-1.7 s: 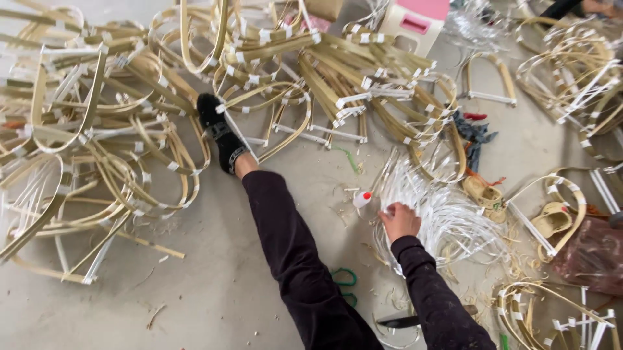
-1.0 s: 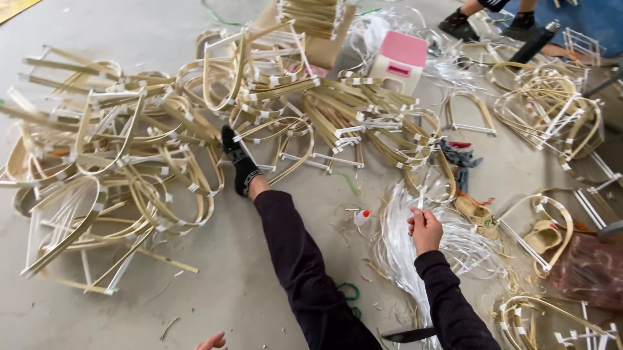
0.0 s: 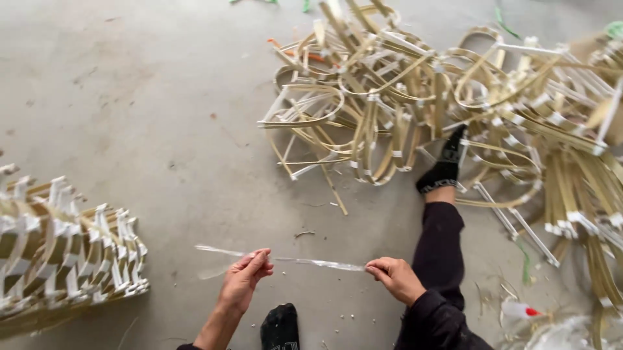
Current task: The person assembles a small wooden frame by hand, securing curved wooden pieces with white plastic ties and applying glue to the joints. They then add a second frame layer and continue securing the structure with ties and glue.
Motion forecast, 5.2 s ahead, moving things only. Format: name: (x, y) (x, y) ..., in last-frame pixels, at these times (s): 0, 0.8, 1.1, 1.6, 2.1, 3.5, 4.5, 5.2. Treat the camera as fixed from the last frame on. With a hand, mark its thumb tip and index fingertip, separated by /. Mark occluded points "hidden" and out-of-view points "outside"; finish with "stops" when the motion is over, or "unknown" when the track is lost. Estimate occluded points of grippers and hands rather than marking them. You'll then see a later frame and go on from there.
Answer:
white plastic ties: (302, 261) (325, 254) (305, 242) (313, 249) (322, 250) stops
U-shaped bamboo frame: (365, 141) (378, 159) (326, 256) (323, 256) (323, 256) (323, 256) hidden hidden
U-shaped bamboo frame: hidden (357, 131) (357, 131) (361, 129) (323, 248) (322, 245) (322, 245) hidden
U-shaped bamboo frame: hidden hidden (388, 126) (388, 126) (388, 126) (340, 267) (324, 246) (324, 246)
U-shaped bamboo frame: hidden hidden hidden hidden hidden hidden (411, 176) (343, 252)
U-shaped bamboo frame: hidden hidden hidden hidden hidden hidden (406, 182) (331, 251)
left hand: (260, 256)/(267, 253) (268, 254)/(275, 251) (264, 243)/(271, 240) (276, 261)/(268, 259) (275, 258)/(276, 256) (301, 255)/(300, 239) (305, 248)/(300, 231) (308, 229)/(310, 225)
right hand: (370, 266)/(367, 264) (398, 204)/(392, 197) (363, 247)/(358, 242) (357, 172)/(360, 168) (352, 295)/(342, 286) (339, 192)/(333, 200) (450, 218)/(448, 224) (371, 309)/(371, 295)

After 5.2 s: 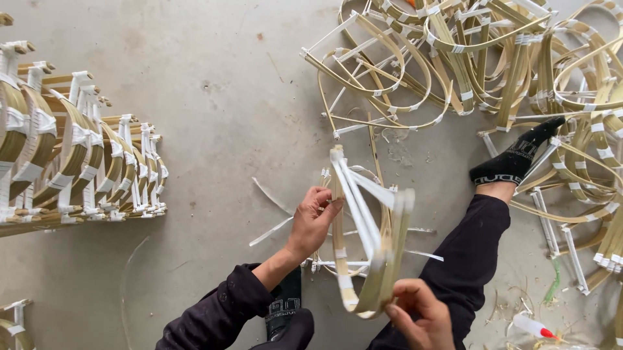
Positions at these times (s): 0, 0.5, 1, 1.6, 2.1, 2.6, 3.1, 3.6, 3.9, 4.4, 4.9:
U-shaped bamboo frame: (375, 238) (364, 247) (370, 218) (370, 224) (386, 240) (377, 228) (365, 235) (364, 235) (360, 238) stops
U-shaped bamboo frame: (360, 233) (352, 248) (250, 212) (261, 234) (243, 228) (245, 228) (243, 229) (301, 238) (308, 242) (410, 247) (362, 232)
left hand: (342, 202)/(344, 198) (324, 207)/(326, 208) (250, 192)/(258, 189) (308, 216)/(318, 217) (302, 208)/(314, 212) (303, 216)/(315, 219) (295, 214)/(303, 217) (296, 219)/(299, 219) (287, 218)/(288, 213) (336, 239)/(336, 209) (321, 220)/(327, 211)
right hand: (389, 307)/(392, 292) (371, 308)/(370, 294) (409, 220)/(395, 217) (392, 247)/(396, 242) (398, 257)/(398, 247) (397, 255)/(400, 247) (389, 265)/(398, 258) (392, 247)/(396, 243) (386, 251)/(404, 237) (432, 269)/(428, 251) (405, 250)/(400, 235)

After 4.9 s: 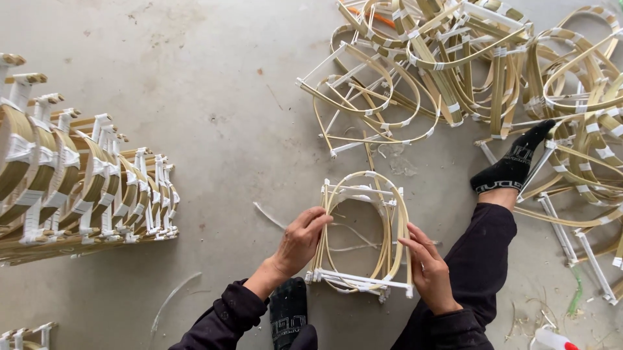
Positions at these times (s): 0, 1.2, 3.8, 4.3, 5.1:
U-shaped bamboo frame: hidden hidden outside outside (596, 245)
U-shaped bamboo frame: hidden hidden outside (611, 282) (528, 209)
left hand: (325, 228)/(328, 219) (322, 237)/(311, 215) outside unknown
right hand: (408, 252)/(401, 238) (404, 218)/(416, 194) outside outside outside

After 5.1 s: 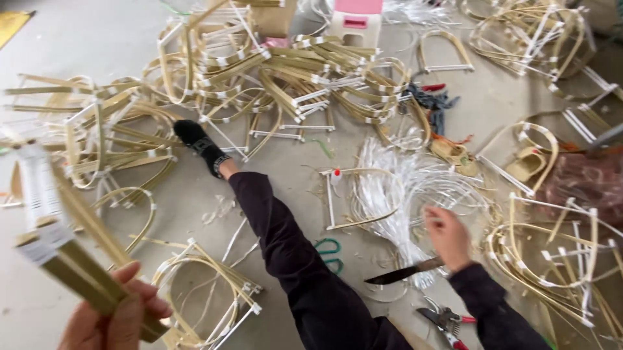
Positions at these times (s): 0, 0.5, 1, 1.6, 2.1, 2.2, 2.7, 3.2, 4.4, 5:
U-shaped bamboo frame: (78, 243) outside outside (174, 320) (158, 325) (156, 324) hidden hidden hidden hidden
U-shaped bamboo frame: (66, 253) outside outside outside outside outside outside (119, 337) (126, 336) hidden
U-shaped bamboo frame: (362, 198) (349, 171) (247, 167) (175, 235) (177, 249) (155, 272) outside hidden hidden hidden
U-shaped bamboo frame: (117, 224) (117, 224) (117, 224) (117, 224) (117, 224) (117, 224) (117, 224) (117, 224) (180, 289) (179, 306)
left hand: (126, 302)/(127, 278) outside outside (163, 348)/(149, 344) (135, 339)/(126, 333) outside/(104, 348) outside outside outside outside/(99, 349)
right hand: (428, 224)/(428, 213) (381, 192)/(377, 186) (326, 174)/(326, 176) (270, 200)/(269, 195) (278, 205)/(275, 202) (258, 215)/(252, 213) (188, 264)/(193, 253) (202, 263)/(198, 264) (174, 266)/(177, 273) (201, 275)/(202, 262)

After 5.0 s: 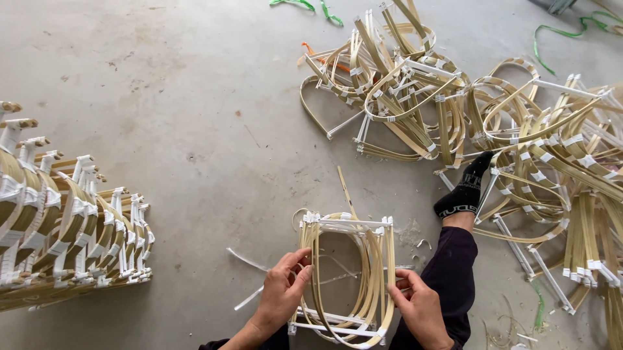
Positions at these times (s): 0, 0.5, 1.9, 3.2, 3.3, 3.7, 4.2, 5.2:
U-shaped bamboo frame: (352, 280) (449, 219) (433, 235) stops
left hand: (311, 268)/(311, 249) (309, 266)/(310, 242) outside outside outside (414, 317)/(423, 321) (423, 337)/(429, 346) (419, 342)/outside
right hand: (389, 286)/(393, 275) (483, 255)/(488, 247) outside outside outside outside (421, 333)/(419, 333) outside/(444, 342)

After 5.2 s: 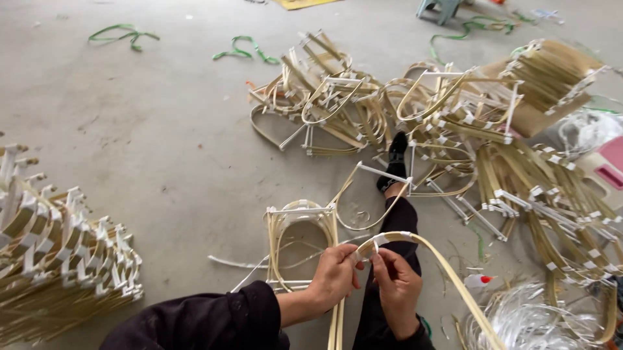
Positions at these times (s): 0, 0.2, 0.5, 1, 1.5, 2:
right hand: (377, 258)/(375, 252) (374, 255)/(372, 246) (369, 257)/(372, 247) (365, 254)/(363, 244) (367, 254)/(365, 248) (362, 254)/(359, 245)

